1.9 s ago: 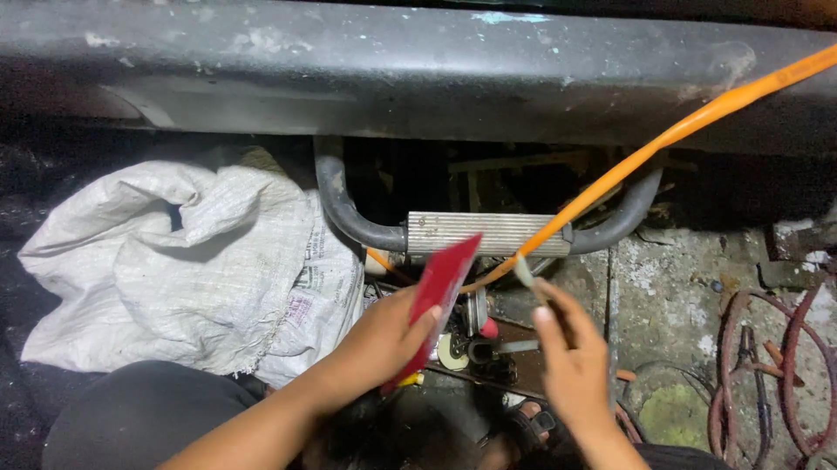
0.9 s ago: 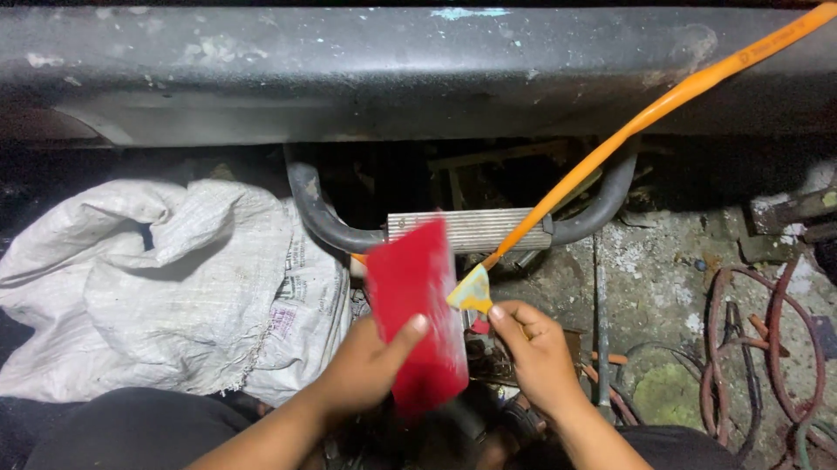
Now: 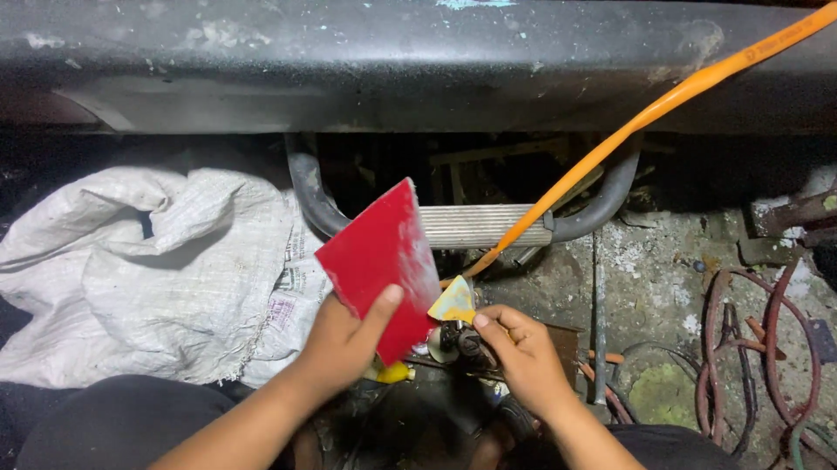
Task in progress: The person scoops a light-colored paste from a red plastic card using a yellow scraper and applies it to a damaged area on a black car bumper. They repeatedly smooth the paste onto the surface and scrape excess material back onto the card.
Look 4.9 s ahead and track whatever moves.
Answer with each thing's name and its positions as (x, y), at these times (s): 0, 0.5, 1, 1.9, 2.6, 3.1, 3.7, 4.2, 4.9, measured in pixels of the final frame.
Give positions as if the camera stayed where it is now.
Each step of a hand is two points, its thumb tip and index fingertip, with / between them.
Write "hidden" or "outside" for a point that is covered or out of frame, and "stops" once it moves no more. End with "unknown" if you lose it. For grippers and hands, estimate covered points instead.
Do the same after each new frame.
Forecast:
red plastic card: (385, 270) (438, 346) (357, 244) (433, 297) (407, 292) (436, 287) (359, 245) (416, 300) (402, 300)
yellow scraper: (459, 308) (518, 273) (453, 307) (508, 277) (451, 309) (522, 277) (485, 298) (454, 316) (449, 305)
left hand: (394, 291)/(401, 301) (442, 351)/(440, 358) (366, 258)/(376, 265) (426, 324)/(435, 307) (411, 311)/(425, 274) (410, 321)/(433, 268) (373, 266)/(383, 275) (413, 324)/(425, 290) (411, 298)/(418, 299)
right hand: (480, 318)/(469, 322) (530, 296)/(516, 295) (476, 335)/(460, 305) (518, 308)/(514, 280) (475, 320)/(460, 312) (542, 301)/(524, 287) (470, 326)/(460, 310) (481, 323)/(467, 314) (469, 338)/(460, 313)

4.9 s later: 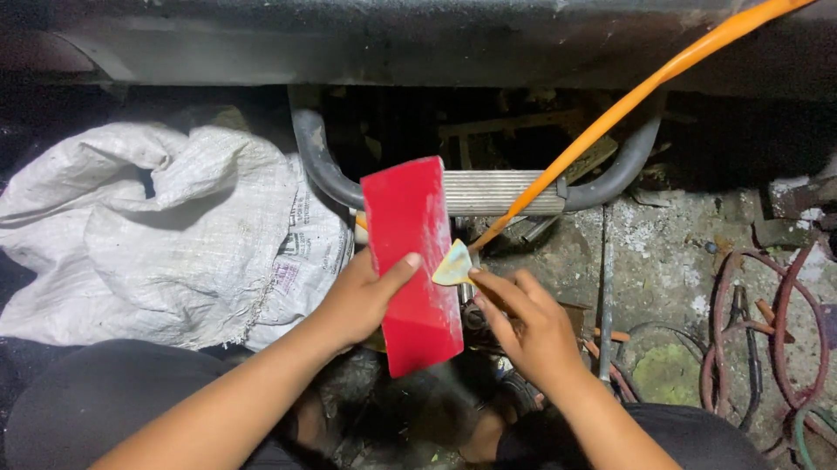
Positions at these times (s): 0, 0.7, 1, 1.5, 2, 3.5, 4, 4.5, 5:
red plastic card: (412, 261) (382, 222) (436, 292) (424, 267) (347, 181) (382, 207) (443, 275) (427, 274) (367, 198)
yellow scraper: (460, 269) (474, 281) (478, 272) (465, 261) (464, 289) (472, 283) (488, 272) (467, 265) (465, 286)
left hand: (422, 258)/(428, 261) (388, 237)/(395, 257) (438, 297)/(446, 309) (430, 269)/(432, 272) (371, 221)/(372, 212) (388, 243)/(395, 240) (435, 302)/(456, 256) (438, 274)/(439, 278) (391, 244)/(386, 248)
right hand: (480, 302)/(472, 277) (497, 292)/(487, 292) (501, 287)/(489, 286) (493, 296)/(480, 267) (490, 305)/(478, 289) (491, 296)/(481, 284) (513, 291)/(496, 277) (494, 305)/(485, 267) (480, 307)/(472, 285)

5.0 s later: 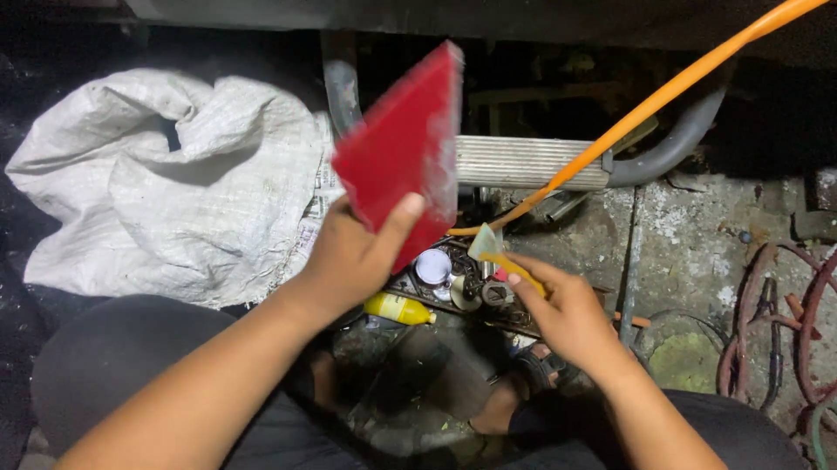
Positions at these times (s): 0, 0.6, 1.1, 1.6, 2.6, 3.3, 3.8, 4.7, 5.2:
red plastic card: (404, 155) (473, 221) (392, 183) (480, 246) (420, 218) (430, 230) (454, 273) (479, 246) (463, 293)
yellow scraper: (496, 257) (571, 215) (481, 264) (490, 278) (488, 269) (505, 267) (501, 254) (503, 266) (558, 233)
left hand: (428, 207)/(420, 211) (449, 258)/(472, 215) (401, 189)/(409, 198) (433, 285)/(468, 241) (432, 230)/(436, 230) (442, 250)/(451, 254) (466, 275)/(468, 276) (459, 282)/(466, 261) (468, 297)/(468, 293)
right hand: (511, 279)/(503, 257) (594, 250)/(581, 233) (511, 299)/(500, 268) (519, 300)/(505, 286) (513, 304)/(506, 278) (530, 282)/(518, 289) (528, 288)/(519, 259) (540, 286)/(521, 268) (571, 283)/(565, 249)

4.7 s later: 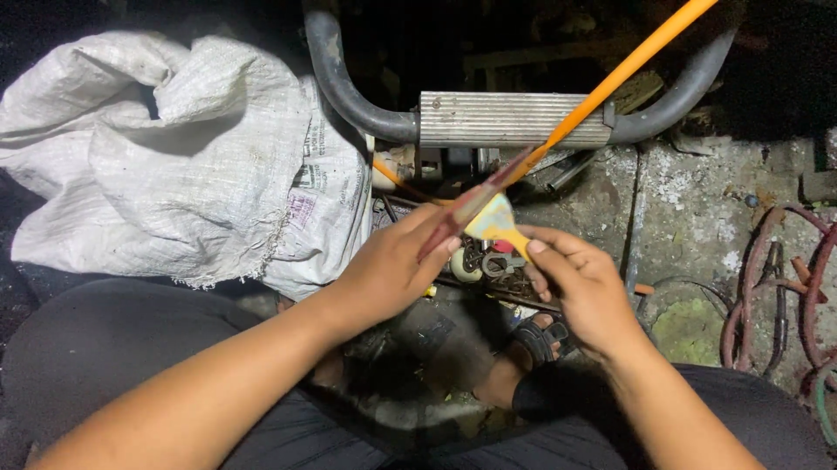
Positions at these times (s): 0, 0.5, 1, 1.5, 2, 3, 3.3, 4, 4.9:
red plastic card: (473, 204) (459, 256) (406, 178) (406, 144) (475, 234) (495, 220) (472, 239) (376, 137) (451, 210)
yellow scraper: (500, 227) (557, 189) (487, 218) (500, 227) (560, 199) (508, 245) (559, 199) (491, 234) (573, 186)
left hand: (453, 240)/(461, 220) (464, 259)/(464, 257) (410, 176)/(423, 170) (418, 189)/(426, 167) (454, 252)/(470, 226) (446, 254)/(481, 208) (421, 256)/(459, 225) (396, 155)/(412, 169) (425, 244)/(443, 214)
right hand: (538, 246)/(519, 229) (570, 240)/(564, 206) (524, 253)/(503, 221) (529, 257)/(516, 235) (580, 237)/(566, 214) (511, 251)/(500, 239) (581, 228)/(562, 214) (516, 261)/(510, 246) (600, 220)/(584, 200)

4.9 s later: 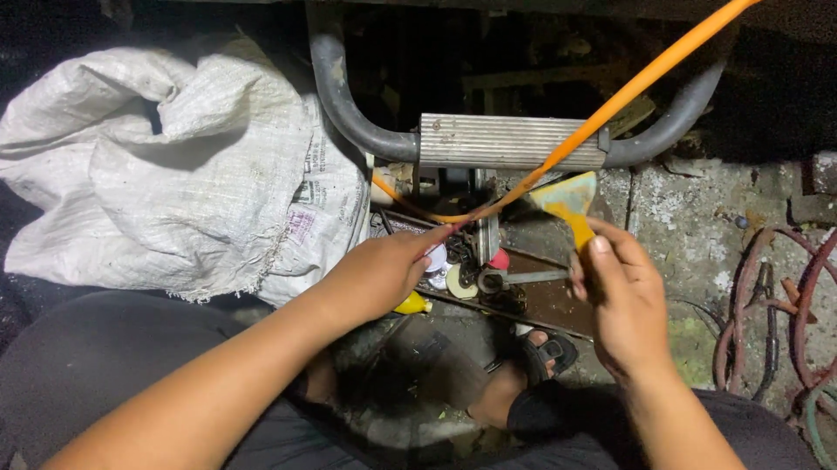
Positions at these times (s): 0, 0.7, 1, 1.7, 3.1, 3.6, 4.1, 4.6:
red plastic card: (451, 231) (403, 162) (495, 266) (446, 231) (368, 153) (422, 191) (461, 243) (446, 240)
yellow scraper: (572, 210) (497, 263) (486, 229) (489, 244) hidden (483, 265) (524, 239) (519, 236)
left hand: (425, 265)/(443, 234) (417, 202)/(417, 196) (426, 281)/(491, 230) (447, 245)/(452, 248) (379, 173)/(391, 171) (428, 222)/(436, 232) (427, 274)/(461, 229) (447, 246)/(451, 249)
right hand: (598, 244)/(582, 224) (526, 273)/(510, 265) (523, 269)/(502, 268) (511, 280)/(508, 246) (503, 298)/(496, 281) (512, 282)/(500, 266) (556, 266)/(537, 246) (533, 268)/(526, 236)

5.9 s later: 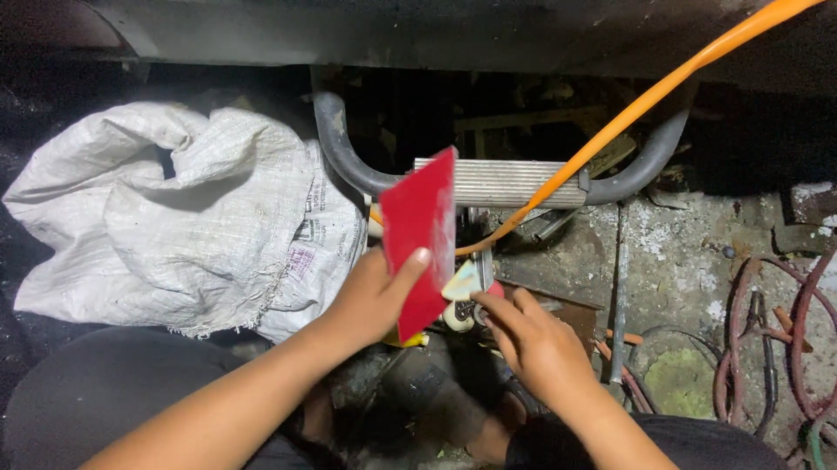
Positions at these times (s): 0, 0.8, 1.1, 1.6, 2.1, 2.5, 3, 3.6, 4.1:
red plastic card: (420, 240) (455, 268) (413, 234) (469, 250) (415, 199) (398, 165) (413, 154) (416, 157) (421, 154)
yellow scraper: (467, 287) (539, 252) (544, 247) (550, 239) (641, 58) outside outside outside outside
left hand: (426, 254)/(427, 287) (443, 296)/(448, 291) (420, 255)/(419, 283) (428, 286)/(464, 233) (411, 191)/(416, 229) (399, 161)/(404, 196) (415, 152)/(397, 198) (420, 150)/(411, 196) (425, 151)/(399, 200)
right hand: (494, 328)/(479, 297) (550, 290)/(543, 261) (489, 335)/(478, 314) (573, 265)/(548, 252) (650, 96)/(647, 75) outside outside outside outside

